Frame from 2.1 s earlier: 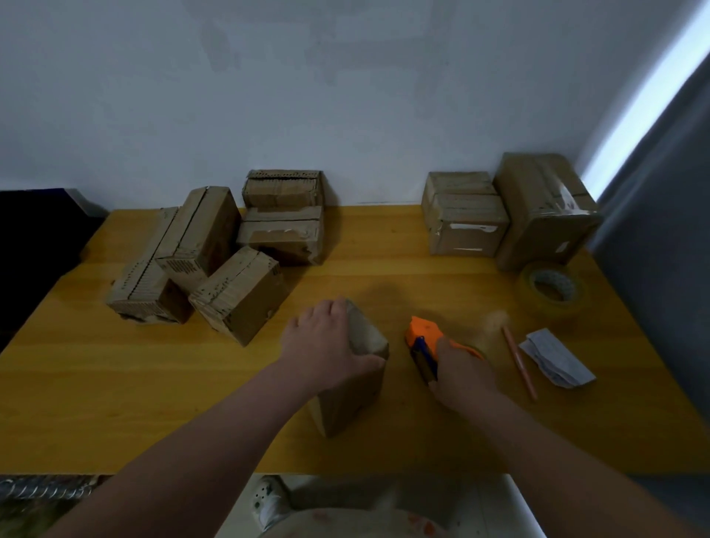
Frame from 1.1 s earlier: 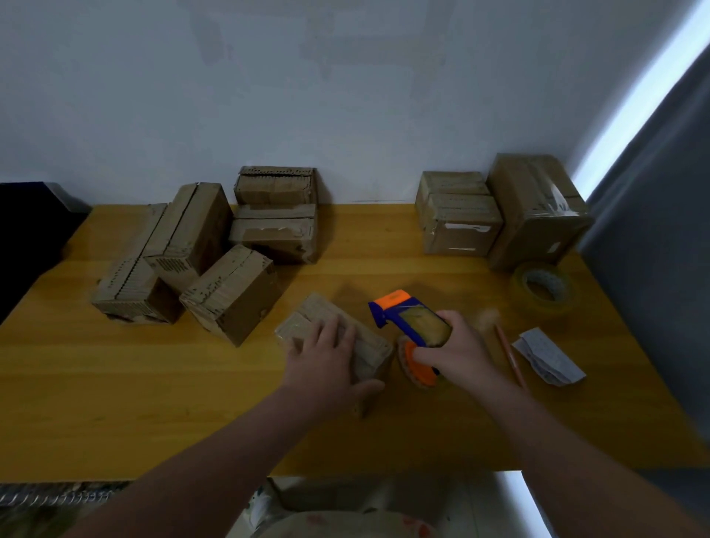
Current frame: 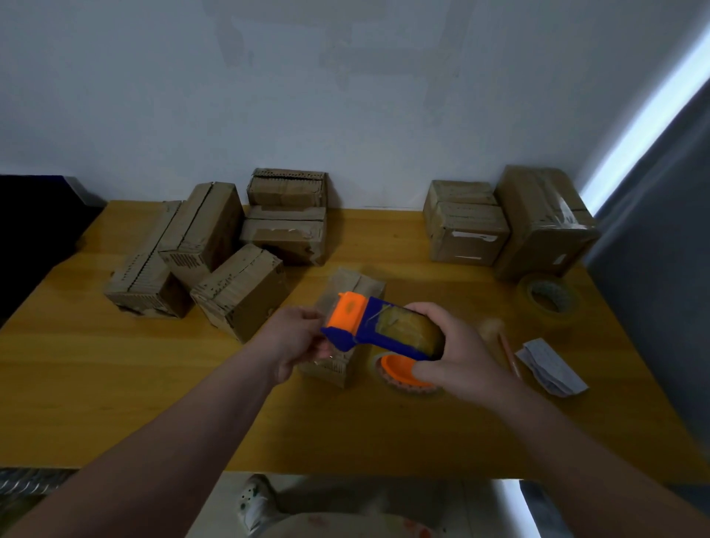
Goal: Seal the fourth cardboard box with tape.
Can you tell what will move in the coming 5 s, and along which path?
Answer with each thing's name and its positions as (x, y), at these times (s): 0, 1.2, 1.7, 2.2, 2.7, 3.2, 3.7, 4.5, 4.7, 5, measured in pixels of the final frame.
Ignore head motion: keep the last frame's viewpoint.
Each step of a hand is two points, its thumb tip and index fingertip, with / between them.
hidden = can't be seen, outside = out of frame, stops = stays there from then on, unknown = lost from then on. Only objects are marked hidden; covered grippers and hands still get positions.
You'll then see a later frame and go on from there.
plain brown cardboard box: (342, 322) (342, 322) (342, 322) (341, 319) (344, 316) (346, 316) (344, 317) (324, 335) (321, 363) (337, 368)
orange and blue tape dispenser: (390, 335) (392, 369) (384, 369) (384, 370) (421, 362) (401, 369) (398, 379) (442, 342) (438, 357) (438, 363)
left hand: (329, 324)/(335, 327) (288, 326)/(283, 343) (293, 334)/(288, 342) (309, 362)/(303, 303) (318, 383)/(342, 320) (316, 361)/(341, 315) (311, 349)/(345, 313) (323, 276)/(334, 277) (330, 295)/(339, 302) (339, 320)/(351, 298)
right hand: (399, 368)/(397, 308) (401, 413)/(397, 350) (397, 415)/(393, 354) (396, 417)/(392, 358) (417, 411)/(411, 356) (396, 405)/(391, 368) (394, 386)/(397, 365) (448, 350)/(438, 305) (446, 379)/(434, 330) (428, 363)/(423, 335)

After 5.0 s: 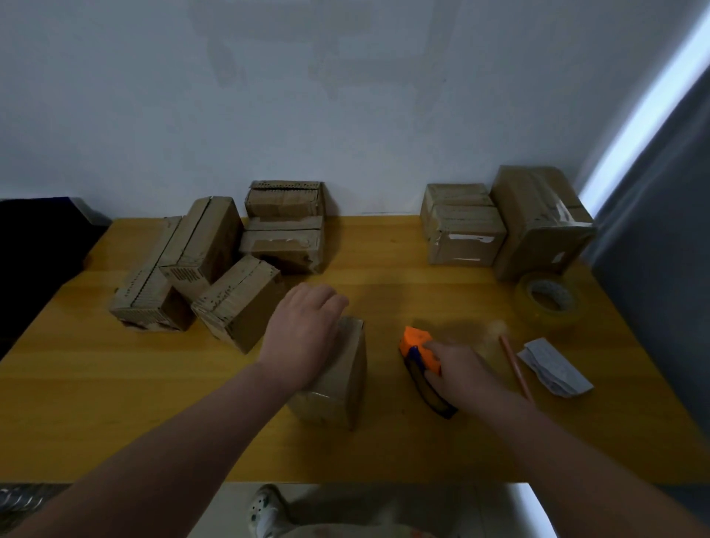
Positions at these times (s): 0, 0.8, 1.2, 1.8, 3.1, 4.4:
plain brown cardboard box: (334, 375) (336, 363) (337, 364) (337, 360) (340, 366) (346, 363)
orange and blue tape dispenser: (428, 367) (416, 360) stops
left hand: (334, 327)/(345, 305) (344, 384)/(348, 343) (346, 386)/(347, 348) (338, 373)/(346, 348) (325, 350)/(329, 331) (334, 351)/(337, 339)
right hand: (426, 367)/(421, 339) (355, 338)/(357, 322) (344, 329)/(349, 329) (371, 300)/(370, 319) (343, 310)/(350, 290) (347, 394)/(349, 297)

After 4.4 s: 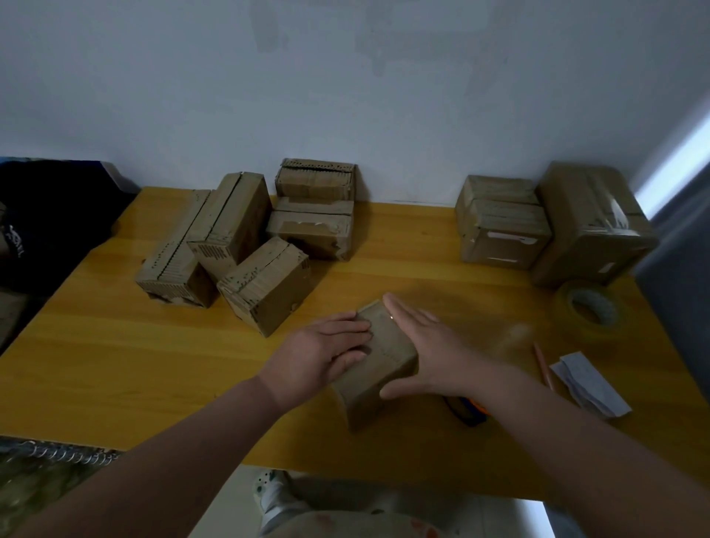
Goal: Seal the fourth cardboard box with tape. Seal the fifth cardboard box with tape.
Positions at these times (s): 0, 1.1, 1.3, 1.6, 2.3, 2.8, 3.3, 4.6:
plain brown cardboard box: (374, 362) (372, 374) (372, 372) (373, 372) (383, 369) (378, 301) (478, 261) (508, 263)
small printed cardboard box: (266, 284) (266, 284) (266, 284) (266, 284) (266, 284) (266, 284) (266, 284) (281, 283)
left hand: (366, 350)/(366, 335) (369, 352)/(361, 339) (369, 352)/(362, 338) (368, 354)/(360, 339) (395, 404)/(368, 332) (375, 337)/(367, 243) (374, 258)/(375, 207) (297, 289)/(274, 241)
right hand: (376, 396)/(382, 292) (383, 418)/(371, 317) (390, 408)/(378, 313) (390, 401)/(376, 305) (416, 384)/(410, 338) (393, 340)/(401, 236) (470, 275)/(443, 209) (428, 283)/(416, 239)

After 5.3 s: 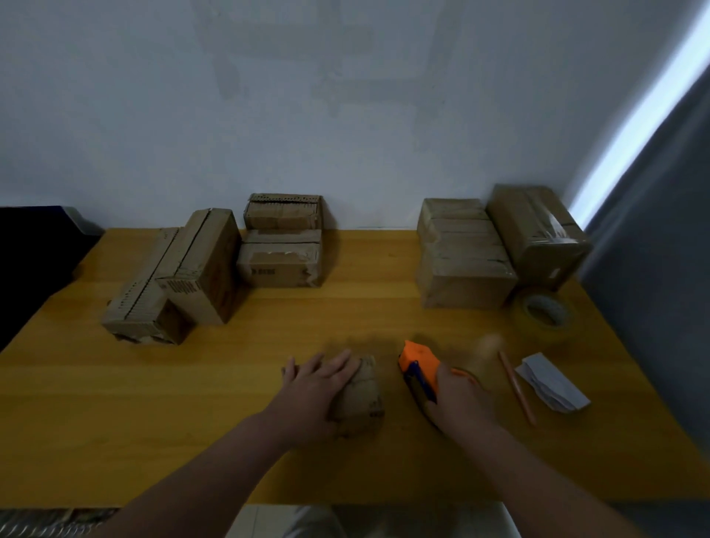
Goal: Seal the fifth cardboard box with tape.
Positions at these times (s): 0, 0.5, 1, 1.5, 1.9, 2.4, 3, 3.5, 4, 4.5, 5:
orange and blue tape dispenser: (429, 378) (429, 350) (375, 328) (344, 357) (346, 357) (336, 363) (343, 369) (337, 366) (340, 363) (337, 365) (388, 379)
small printed cardboard box: (346, 393) (334, 400) (333, 398) (326, 407) (326, 407) (326, 407) (326, 407) (326, 407) (331, 403) (327, 406) (330, 397)
left hand: (343, 417)/(359, 351) (327, 412)/(353, 372) (318, 407)/(337, 368) (316, 407)/(323, 377) (291, 347)/(305, 370) (281, 367)/(289, 367) (267, 363)/(264, 380) (277, 373)/(277, 397) (304, 402)/(309, 356) (328, 410)/(317, 341) (317, 406)/(310, 339)
right hand: (427, 396)/(439, 365) (449, 346)/(449, 339) (377, 351)/(393, 301) (352, 383)/(354, 327) (357, 390)/(360, 332) (349, 396)/(344, 337) (362, 392)/(343, 337) (352, 383)/(335, 332) (354, 382)/(341, 331) (356, 385)/(341, 330) (405, 406)/(385, 348)

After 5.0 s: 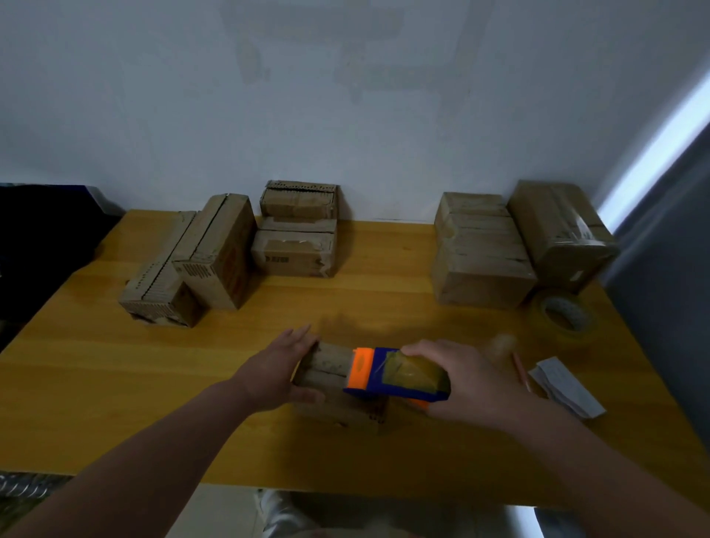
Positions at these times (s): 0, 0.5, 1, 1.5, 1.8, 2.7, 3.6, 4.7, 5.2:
orange and blue tape dispenser: (398, 375) (372, 375) (414, 375) (407, 383) (401, 387) (445, 398) (416, 386) (403, 344) (418, 336)
small printed cardboard box: (338, 388) (322, 395) (324, 386) (322, 381) (313, 375) (316, 378) (309, 374) (322, 354) (338, 343)
left hand: (325, 396)/(320, 329) (319, 405)/(341, 341) (318, 401)/(334, 340) (353, 417)/(343, 334) (368, 417)/(356, 339) (362, 415)/(359, 342) (351, 412)/(360, 344) (327, 396)/(346, 348) (322, 380)/(343, 348)
right hand: (413, 403)/(396, 343) (395, 407)/(379, 351) (420, 402)/(407, 351) (415, 409)/(406, 360) (409, 416)/(403, 362) (451, 421)/(435, 374) (417, 388)/(407, 353) (404, 359)/(414, 314) (422, 363)/(426, 308)

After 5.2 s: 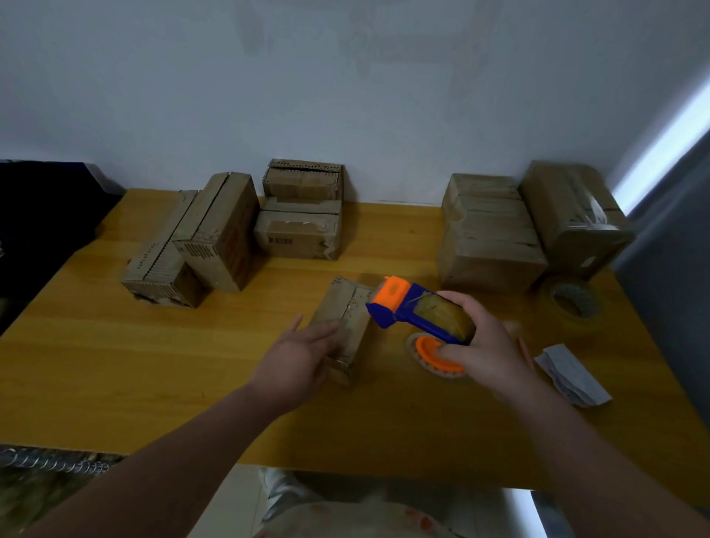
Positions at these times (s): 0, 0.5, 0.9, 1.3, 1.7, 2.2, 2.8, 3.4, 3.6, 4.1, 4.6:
orange and blue tape dispenser: (424, 321) (404, 324) (395, 346) (406, 369) (398, 376) (394, 377) (393, 377) (443, 381) (417, 386) (399, 386) (412, 413)
left hand: (325, 363)/(347, 332) (343, 322)/(349, 322) (318, 320)/(317, 328) (294, 329)/(288, 349) (294, 331)/(287, 352) (298, 340)/(295, 353) (319, 379)/(339, 320) (326, 377)/(346, 324) (330, 370)/(347, 324) (316, 358)/(347, 321) (320, 353)/(349, 320)
right hand: (427, 347)/(433, 292) (414, 357)/(412, 294) (406, 384)/(404, 311) (416, 401)/(403, 333) (410, 409)/(399, 340) (407, 407)/(397, 339) (407, 408)/(398, 337) (447, 412)/(437, 338) (431, 416)/(414, 345) (407, 393)/(390, 356) (401, 400)/(412, 396)

